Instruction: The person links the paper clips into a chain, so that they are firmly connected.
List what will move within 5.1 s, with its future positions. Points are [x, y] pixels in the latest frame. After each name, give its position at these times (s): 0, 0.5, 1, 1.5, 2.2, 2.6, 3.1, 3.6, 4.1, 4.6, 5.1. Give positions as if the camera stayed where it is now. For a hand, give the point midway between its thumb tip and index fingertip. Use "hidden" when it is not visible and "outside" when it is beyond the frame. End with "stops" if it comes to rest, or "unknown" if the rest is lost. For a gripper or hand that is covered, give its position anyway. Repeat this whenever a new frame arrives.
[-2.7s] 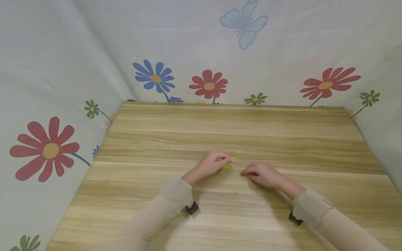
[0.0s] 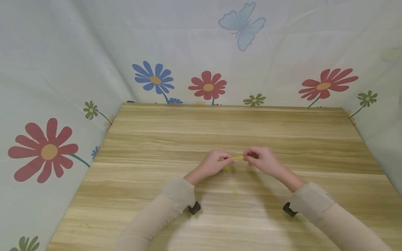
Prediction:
right hand: [239, 157] [235, 158] [235, 158] [239, 156] [233, 158] [233, 159] [231, 176] [228, 186] [227, 188] [228, 189] [230, 187]

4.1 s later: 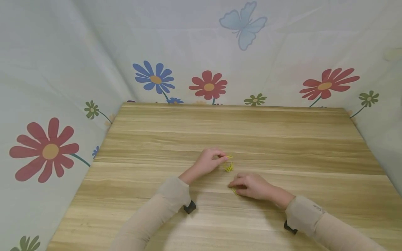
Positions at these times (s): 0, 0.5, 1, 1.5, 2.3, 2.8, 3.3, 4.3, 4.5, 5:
yellow paper clip: [235, 191] [235, 190] [234, 191] [236, 179] [236, 164] [236, 165] [236, 166] [239, 162] [238, 161] [236, 159]
left hand: [224, 158] [223, 159] [223, 159] [223, 160] [227, 163] [228, 163] [228, 164] [227, 165] [228, 164] [230, 161]
right hand: [227, 188] [229, 189] [231, 187] [233, 175] [234, 162] [234, 162] [234, 162] [237, 157] [236, 157] [234, 156]

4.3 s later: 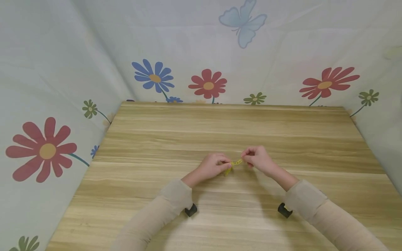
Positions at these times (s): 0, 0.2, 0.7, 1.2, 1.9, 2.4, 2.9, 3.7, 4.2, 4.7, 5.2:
yellow paper clip chain: [231, 167] [231, 168] [231, 167] [230, 167] [220, 163] [211, 160] [204, 159] [195, 158] stops
yellow paper clip: hidden hidden hidden hidden [200, 168] [200, 168] [200, 168] hidden hidden hidden [205, 162]
left hand: [227, 164] [228, 163] [230, 161] [227, 160] [210, 146] [199, 144] [192, 148] [189, 153] stops
right hand: [237, 157] [236, 156] [234, 155] [232, 155] [233, 158] [225, 161] [211, 165] [195, 165] [195, 166] [198, 167] [203, 164]

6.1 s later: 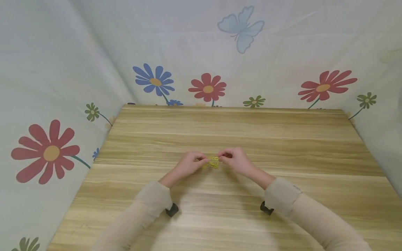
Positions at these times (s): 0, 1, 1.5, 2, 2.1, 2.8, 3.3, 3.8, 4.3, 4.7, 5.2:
left hand: [205, 160] [211, 164] [211, 164] [210, 162] [210, 162] [217, 162] [212, 159] [203, 159] [201, 161] stops

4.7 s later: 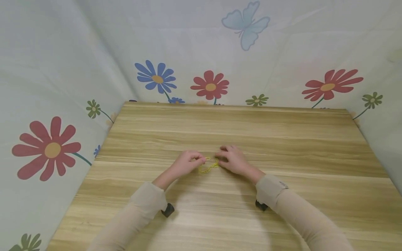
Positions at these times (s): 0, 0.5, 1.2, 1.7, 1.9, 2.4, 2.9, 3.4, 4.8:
yellow paper clip chain: [210, 166] [209, 167] [210, 163] [212, 166] [213, 164] [216, 164] [217, 164] stops
left hand: [201, 161] [201, 161] [200, 161] [199, 157] [199, 157] [198, 156] [200, 158] [203, 159] [212, 159]
right hand: [212, 158] [213, 160] [219, 159] [226, 159] [228, 158] [234, 157] [233, 153] [232, 149] [225, 150]

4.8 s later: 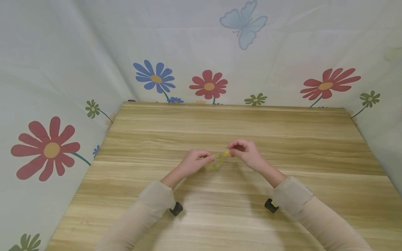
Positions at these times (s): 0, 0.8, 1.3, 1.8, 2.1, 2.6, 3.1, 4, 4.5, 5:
yellow paper clip chain: [218, 161] [220, 162] [220, 161] [220, 161] [220, 160] [221, 158] [222, 158] [224, 170] [227, 172] [229, 172]
right hand: [224, 149] [221, 152] [220, 153] [221, 153] [222, 152] [224, 150] [226, 151] [226, 151] [231, 157] [235, 163]

